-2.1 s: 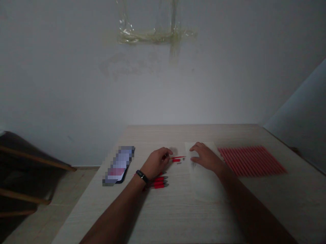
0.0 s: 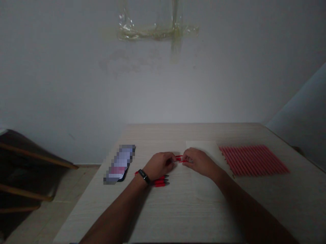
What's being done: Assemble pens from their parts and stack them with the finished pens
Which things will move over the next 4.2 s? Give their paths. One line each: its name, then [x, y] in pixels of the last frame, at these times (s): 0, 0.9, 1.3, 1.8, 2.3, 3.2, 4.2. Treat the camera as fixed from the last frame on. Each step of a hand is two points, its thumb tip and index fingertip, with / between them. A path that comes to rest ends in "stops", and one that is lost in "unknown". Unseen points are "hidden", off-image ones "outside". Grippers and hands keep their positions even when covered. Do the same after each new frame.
left hand: [173, 165]/[176, 164] [172, 166]/[173, 165] [179, 168]/[177, 164] [175, 165]/[174, 165] [177, 164]/[176, 165] [178, 171]/[176, 168] [160, 147]/[158, 151]
right hand: [184, 163]/[185, 162] [186, 168]/[186, 167] [187, 168]/[187, 167] [188, 167]/[187, 165] [181, 161]/[181, 160] [193, 168]/[192, 168] [203, 149]/[204, 151]

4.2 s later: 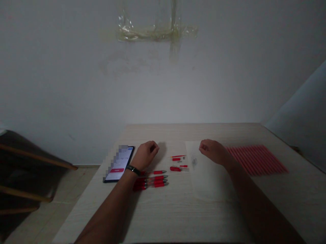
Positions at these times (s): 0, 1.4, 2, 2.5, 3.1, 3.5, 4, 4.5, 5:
red pen click plunger: [184, 166] [184, 166] [184, 166] [183, 163] [182, 160] [181, 160] [180, 159] [179, 158] [178, 161]
left hand: [159, 147]/[157, 151] [172, 161]/[173, 162] [172, 165]/[174, 166] [172, 162]/[172, 163] [175, 161]/[175, 162] [177, 163]/[175, 162] [177, 160]/[175, 160] [178, 160]/[175, 161] [179, 164]/[174, 163]
right hand: [202, 149]/[203, 151] [194, 159]/[195, 161] [187, 166]/[187, 165] [187, 164]/[187, 163] [186, 161]/[186, 160] [185, 161]/[185, 161] [185, 159]/[186, 159] [183, 160]/[184, 160] [180, 164]/[180, 163]

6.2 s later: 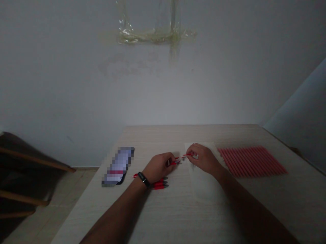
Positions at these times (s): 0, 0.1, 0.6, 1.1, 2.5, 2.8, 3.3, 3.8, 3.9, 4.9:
clear pen barrel with red clip: [174, 163] [174, 163] [174, 161] [173, 161] [175, 170] [174, 171] [174, 171] [174, 171] [174, 171] [168, 160]
red pen grip section: [177, 161] [177, 161] [177, 161] [177, 161] [177, 161] [177, 161] [177, 160] [183, 156] [185, 155] [186, 154]
red pen click plunger: [186, 155] [186, 156] [180, 154] [179, 155] hidden hidden hidden hidden hidden hidden
left hand: [176, 166]/[175, 164] [176, 166]/[175, 164] [176, 165]/[180, 161] [177, 165]/[180, 160] [177, 172]/[179, 170] [173, 161]/[174, 162] [171, 160]/[172, 161] [176, 166]/[176, 158] [176, 170]/[177, 160] [171, 162]/[173, 160]
right hand: [190, 156]/[188, 156] [190, 157]/[188, 157] [187, 157]/[184, 155] [186, 159]/[180, 154] [186, 160]/[185, 160] [186, 161]/[184, 160] [184, 160]/[184, 160] [188, 157]/[188, 157] [189, 156]/[189, 156] [191, 155]/[191, 154]

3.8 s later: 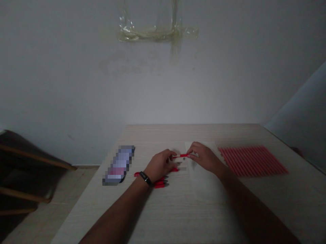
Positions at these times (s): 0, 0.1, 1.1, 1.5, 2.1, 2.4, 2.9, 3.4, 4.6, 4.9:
clear pen barrel with red clip: [175, 170] [175, 170] [169, 159] [168, 159] [169, 157] [169, 157] [169, 157] [169, 159] [171, 167] [172, 169]
red pen grip section: [184, 155] [186, 154] [186, 153] [186, 154] [185, 155] [184, 156] [185, 155] [185, 156] [188, 169] [188, 169]
left hand: [177, 165]/[177, 158] [177, 169]/[178, 160] [171, 161]/[173, 159] [172, 161]/[173, 160] [171, 160]/[174, 158] [171, 160]/[174, 158] [172, 158]/[175, 158] [174, 161]/[176, 159] [177, 166]/[177, 165] [172, 159]/[172, 159]

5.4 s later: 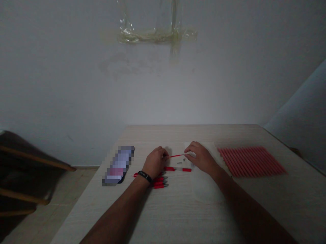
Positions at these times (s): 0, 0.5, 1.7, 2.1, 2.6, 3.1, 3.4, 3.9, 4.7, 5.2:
clear pen barrel with red clip: [171, 169] [171, 169] [163, 154] [163, 155] [165, 157] [164, 155] [164, 155] [164, 155] [165, 157] [166, 158]
red pen grip section: [187, 169] [187, 169] [173, 149] [174, 152] [177, 155] [175, 153] [174, 151] [175, 153] [176, 155] [177, 156]
red ink refill: [177, 155] [188, 152] [192, 147] [190, 149] [178, 155] hidden hidden hidden hidden hidden
small metal spring: [179, 163] [179, 163] [179, 163] [179, 163] [179, 163] [179, 163] [179, 163] [184, 151] [184, 153] hidden
left hand: [167, 157]/[168, 159] [176, 166]/[174, 157] [165, 156]/[169, 153] [165, 156]/[169, 154] [169, 156]/[172, 156] [167, 156]/[171, 155] [167, 156]/[169, 154] [167, 156]/[170, 155] [168, 157]/[171, 156] [170, 158]/[173, 158]
right hand: [186, 155]/[185, 155] [190, 153]/[190, 154] [193, 147]/[193, 149] [192, 149]/[191, 151] [185, 157]/[185, 153] [183, 158]/[183, 155] [180, 164]/[181, 164] [188, 152]/[188, 154] [187, 153]/[187, 155] [183, 156]/[183, 156]

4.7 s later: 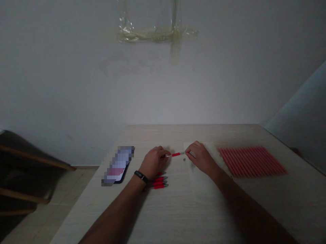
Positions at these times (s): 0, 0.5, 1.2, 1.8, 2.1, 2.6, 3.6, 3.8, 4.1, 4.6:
silver pen tip cone: [184, 160] [184, 159] [187, 152] [183, 154] [184, 154] stops

